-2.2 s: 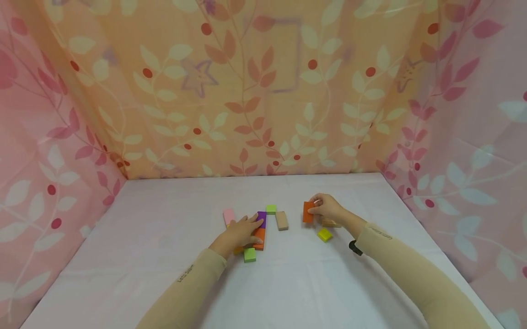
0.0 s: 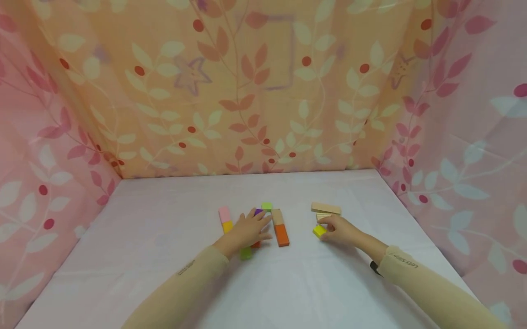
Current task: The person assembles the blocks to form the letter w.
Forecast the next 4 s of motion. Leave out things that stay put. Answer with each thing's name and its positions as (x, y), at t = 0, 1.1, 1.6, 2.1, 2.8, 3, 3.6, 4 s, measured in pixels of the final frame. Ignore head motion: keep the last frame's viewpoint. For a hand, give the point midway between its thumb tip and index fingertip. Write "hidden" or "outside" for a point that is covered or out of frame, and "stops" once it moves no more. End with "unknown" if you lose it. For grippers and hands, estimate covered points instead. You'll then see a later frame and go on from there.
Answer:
small yellow square block: (319, 231) (299, 251) (295, 249) stops
right hand: (317, 232) (298, 257) (293, 254) (308, 233) (330, 209) stops

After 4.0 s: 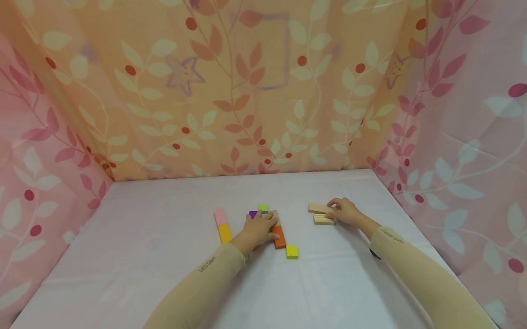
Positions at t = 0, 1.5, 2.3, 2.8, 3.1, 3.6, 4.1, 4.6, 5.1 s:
short striped wooden block: (324, 219) (322, 213) (311, 227) (298, 212) stops
long plain wooden block: (321, 208) (321, 208) (321, 208) (320, 208) (319, 208) (318, 208) (320, 216) (323, 217) (309, 231)
right hand: (326, 211) (325, 213) (310, 218) (304, 210) (303, 209) (320, 208) (322, 218) (319, 217) (306, 224)

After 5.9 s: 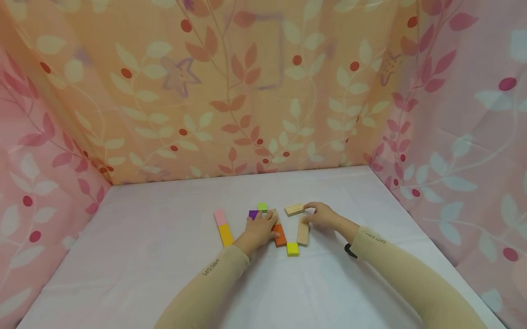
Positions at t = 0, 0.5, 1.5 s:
short striped wooden block: (295, 209) (294, 209) (307, 207)
right hand: (302, 216) (299, 210) (306, 204)

